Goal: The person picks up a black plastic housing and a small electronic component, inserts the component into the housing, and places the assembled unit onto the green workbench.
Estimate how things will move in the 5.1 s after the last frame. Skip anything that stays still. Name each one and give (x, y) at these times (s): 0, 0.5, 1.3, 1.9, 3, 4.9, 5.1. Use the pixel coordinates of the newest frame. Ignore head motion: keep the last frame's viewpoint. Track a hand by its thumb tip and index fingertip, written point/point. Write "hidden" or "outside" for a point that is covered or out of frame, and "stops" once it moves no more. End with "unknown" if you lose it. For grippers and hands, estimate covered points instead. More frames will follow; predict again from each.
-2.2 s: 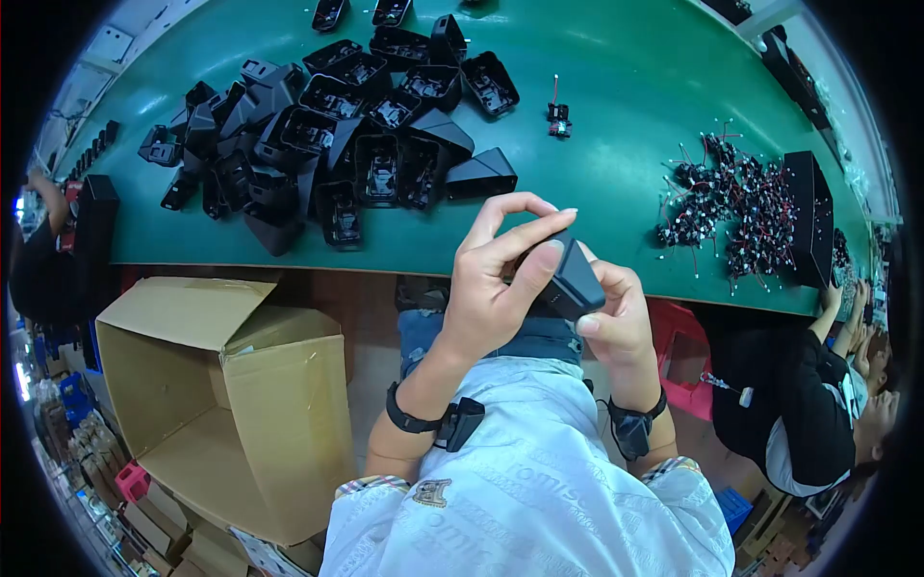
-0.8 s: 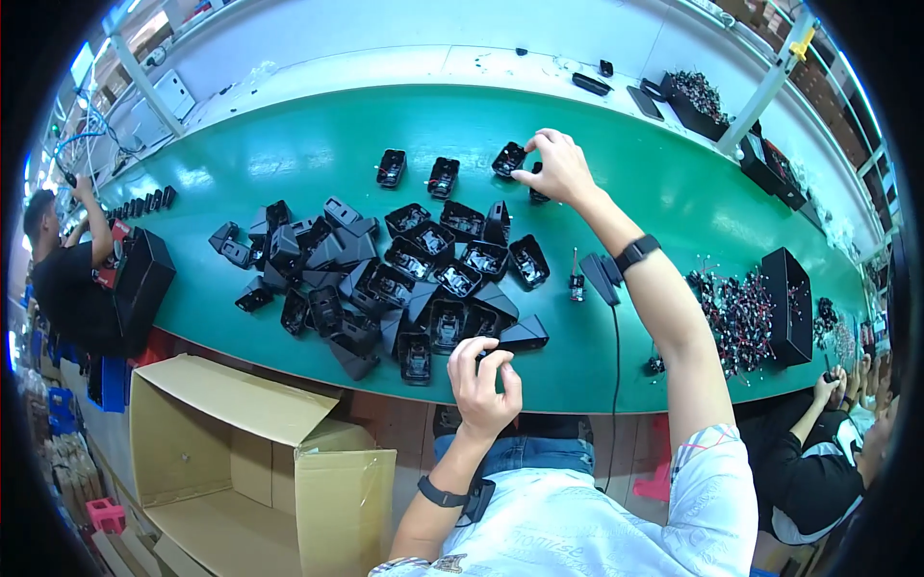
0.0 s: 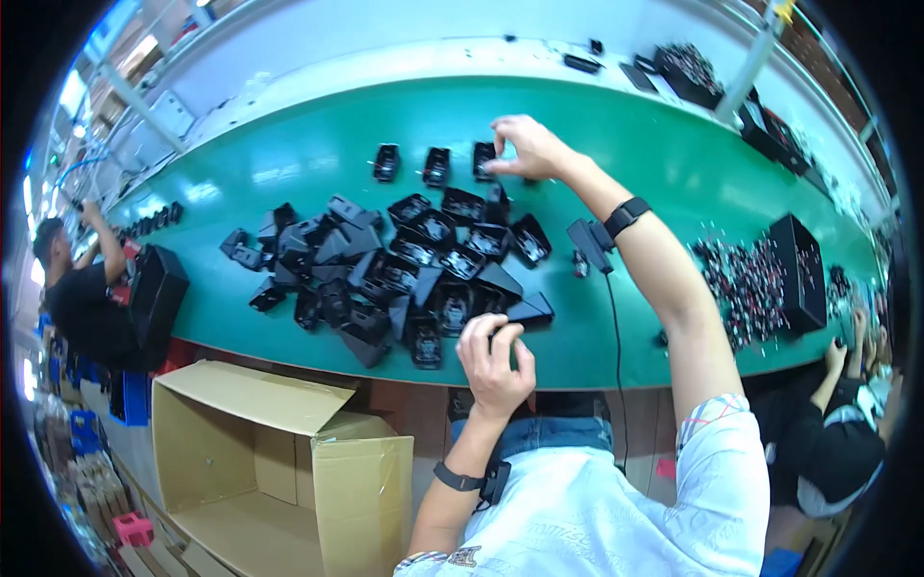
black plastic housing: (488, 303) (488, 303) (519, 356) (553, 357) (560, 360) (574, 373) (569, 255)
black plastic housing: (485, 160) (452, 161) stops
small wired electronic component: hidden (579, 278) (576, 301) (582, 361) hidden hidden hidden
left hand: (514, 343)/(515, 329) (532, 345)/(532, 314) (525, 353)/(521, 334) (535, 336)/(553, 317) (549, 348)/(564, 335) (576, 364)/(581, 339) (539, 341)/(535, 317)
right hand: (488, 171)/(503, 154) (561, 289)/(582, 274) (580, 301)/(572, 292) (593, 363)/(599, 360) (561, 414)/(566, 387) (610, 378)/(582, 357) (580, 283)/(583, 271)

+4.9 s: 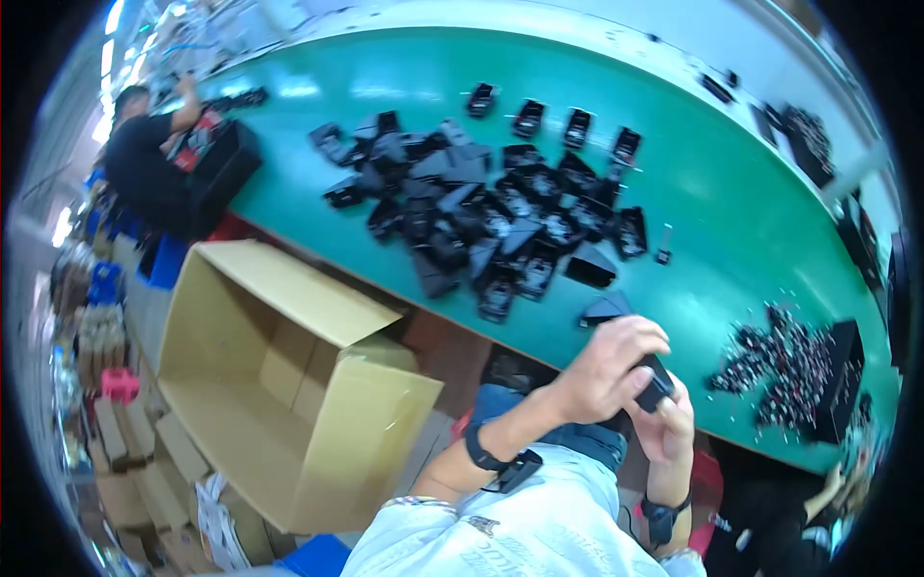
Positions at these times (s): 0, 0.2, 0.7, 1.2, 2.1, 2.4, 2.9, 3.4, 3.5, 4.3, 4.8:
black plastic housing: (650, 381) (696, 263) (664, 165) (664, 174) stops
black plastic housing: (605, 310) (605, 310) (617, 314) (630, 330) (616, 333) (631, 349) (626, 364) (619, 370) (620, 367) (638, 370) (634, 373)
small wired electronic component: (663, 255) (663, 255) (663, 255) (661, 256) (665, 332) (643, 368) (618, 378) (610, 388) (613, 384) hidden hidden
left hand: (650, 373)/(661, 352) (622, 336)/(629, 310) (612, 337)/(616, 310) (616, 347)/(635, 309) (604, 306)/(629, 302) (615, 328)/(634, 309) (609, 343)/(621, 328) (591, 342)/(609, 332) (593, 343)/(611, 332) (638, 357)/(640, 352) (626, 338)/(629, 339)
right hand: (668, 402)/(648, 370) (678, 297)/(683, 288) (647, 189)/(653, 177) (665, 252)/(678, 253) (664, 336)/(669, 328) (636, 381)/(648, 373) (614, 386)/(626, 381) (601, 394)/(612, 389) (603, 391)/(615, 386) (627, 399)/(637, 392) (608, 405)/(627, 381)

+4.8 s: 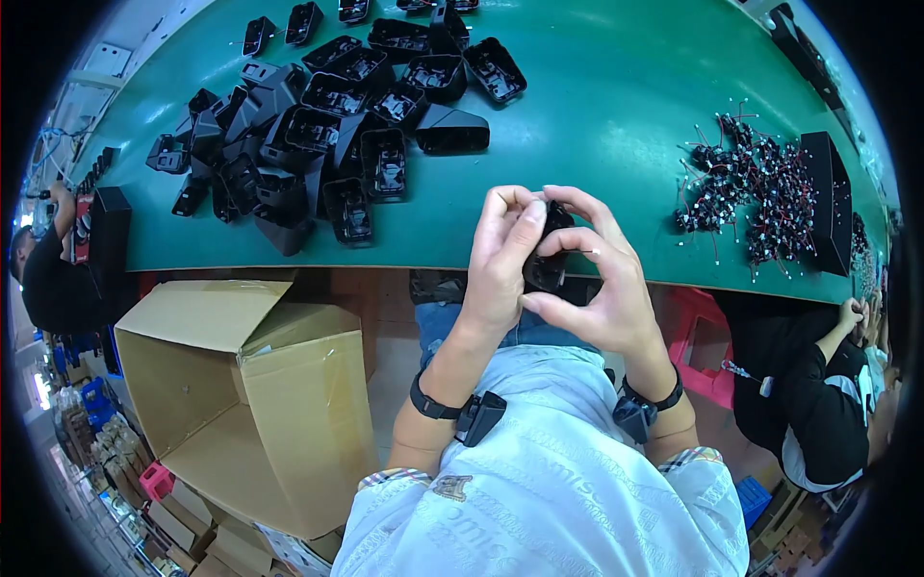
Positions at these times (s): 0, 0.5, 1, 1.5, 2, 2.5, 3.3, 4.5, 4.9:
black plastic housing: (547, 248) (561, 263) (586, 228) outside outside stops
black plastic housing: (452, 131) (452, 131) (452, 131) (452, 131) (452, 131) (485, 145) (519, 242) (551, 248) (560, 259)
small wired electronic component: hidden hidden hidden hidden hidden (665, 214) (612, 202) (588, 249) (589, 266)
small wired electronic component: hidden hidden hidden hidden hidden hidden (604, 205) (592, 190) (592, 190)
left hand: (525, 203)/(533, 201) (539, 199)/(534, 220) (485, 168)/(491, 175) (477, 167)/(475, 148) (477, 165)/(465, 124) (480, 170)/(477, 127) (523, 228)/(524, 190) (580, 256)/(578, 225) (554, 240)/(582, 219)
right hand: (536, 296)/(550, 258) (576, 319)/(560, 267) (636, 254)/(561, 205) (509, 18)/outside (616, 51)/(622, 29) (652, 223)/(670, 208) (624, 203)/(634, 190) (611, 259)/(615, 249) (601, 272)/(626, 244)

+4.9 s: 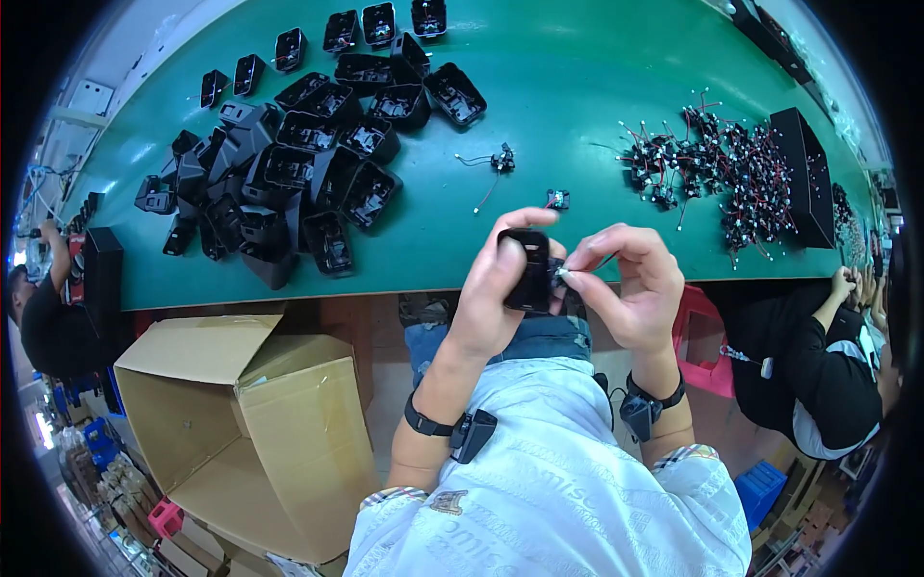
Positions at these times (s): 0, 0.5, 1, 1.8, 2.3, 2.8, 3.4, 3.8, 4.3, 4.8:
black plastic housing: (525, 270) (532, 277) (534, 277) (519, 267) (531, 275) (532, 282) (555, 274) (550, 279) (547, 270) (498, 200)
small wired electronic component: (559, 273) (555, 271) (555, 276) (554, 268) (555, 301) (544, 297) hidden hidden hidden hidden
left hand: (520, 252)/(548, 228) (494, 235)/(550, 233) (502, 241)/(555, 235) (493, 253)/(522, 221) (569, 306)/(521, 291) (558, 317)/(518, 291) (567, 315)/(536, 257) (553, 287)/(551, 233) (555, 286)/(552, 220) (531, 245)/(481, 157)
right hand: (572, 277)/(592, 247) (569, 284)/(584, 257) (565, 278)/(572, 273) (569, 272)/(582, 268) (564, 306)/(588, 294) (560, 302)/(575, 298) (564, 286)/(583, 279) (556, 311)/(572, 257) (591, 280)/(565, 243) (536, 195)/(523, 159)

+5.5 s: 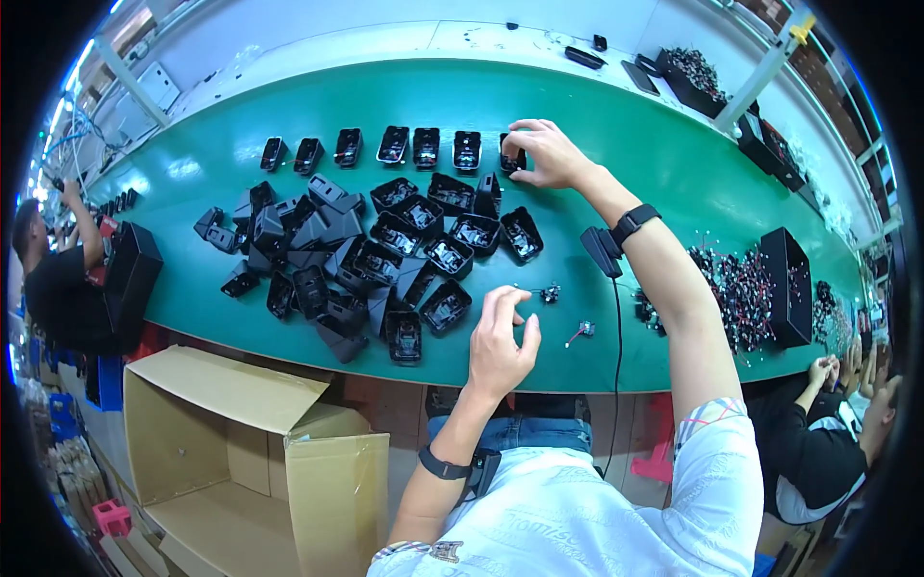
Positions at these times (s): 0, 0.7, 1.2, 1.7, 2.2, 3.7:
black plastic housing: (521, 234) (521, 229) (502, 224) (572, 356) (572, 377) (592, 398)
small wired electronic component: (586, 329) (590, 325) (610, 340) (633, 358) (588, 391) hidden
left hand: (531, 319)/(526, 295) (526, 258)/(517, 207) (512, 251)/(501, 193) (568, 391)/(571, 317) (569, 428)/(571, 335) (606, 435)/(601, 355)
right hand: (517, 174)/(510, 151) (587, 340)/(587, 318) (580, 334)/(583, 332) (625, 359)/(643, 354) (589, 397)/(615, 397) (604, 422)/(610, 385)

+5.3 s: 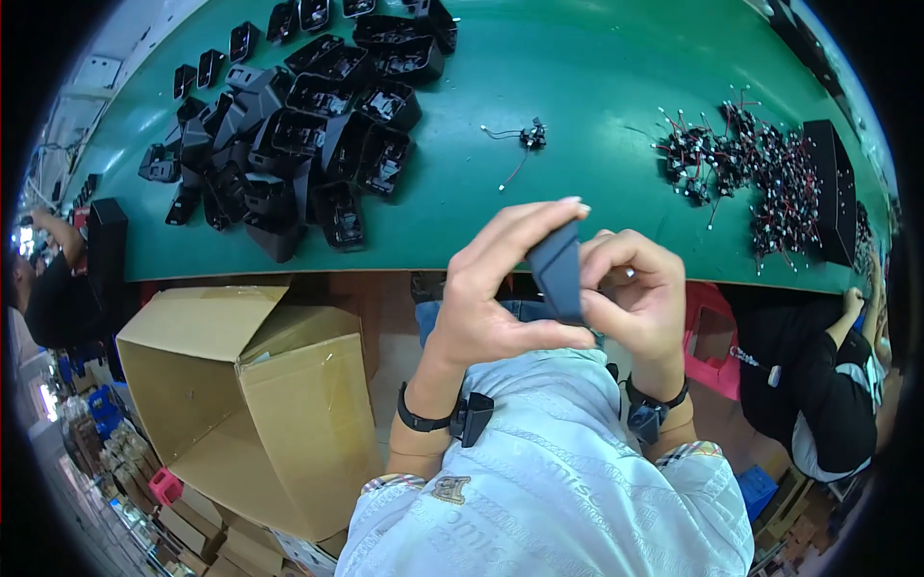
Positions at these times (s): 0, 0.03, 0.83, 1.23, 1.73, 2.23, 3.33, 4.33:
black plastic housing: (557, 271) (565, 276) (587, 268) (540, 204) outside outside stops
black plastic housing: (436, 22) (436, 22) (436, 22) (436, 22) (436, 22) (436, 22) (529, 203) (526, 246)
small wired electronic component: (533, 138) (533, 138) (533, 138) (533, 138) (533, 138) (533, 138) (602, 204) (571, 255)
left hand: (588, 350)/(567, 201) (594, 348)/(575, 204) (627, 310)/(589, 207) (593, 275)/(551, 134) (513, 170)/(508, 163) (442, 75)/(439, 66) (488, 169)/(533, 151) (496, 209)/(517, 192)
right hand: (570, 297)/(584, 283) (577, 298)/(591, 285) (635, 290)/(614, 229) (602, 226)/(579, 140) outside (518, 108)/(510, 77) (598, 205)/(591, 174) (570, 267)/(580, 261)

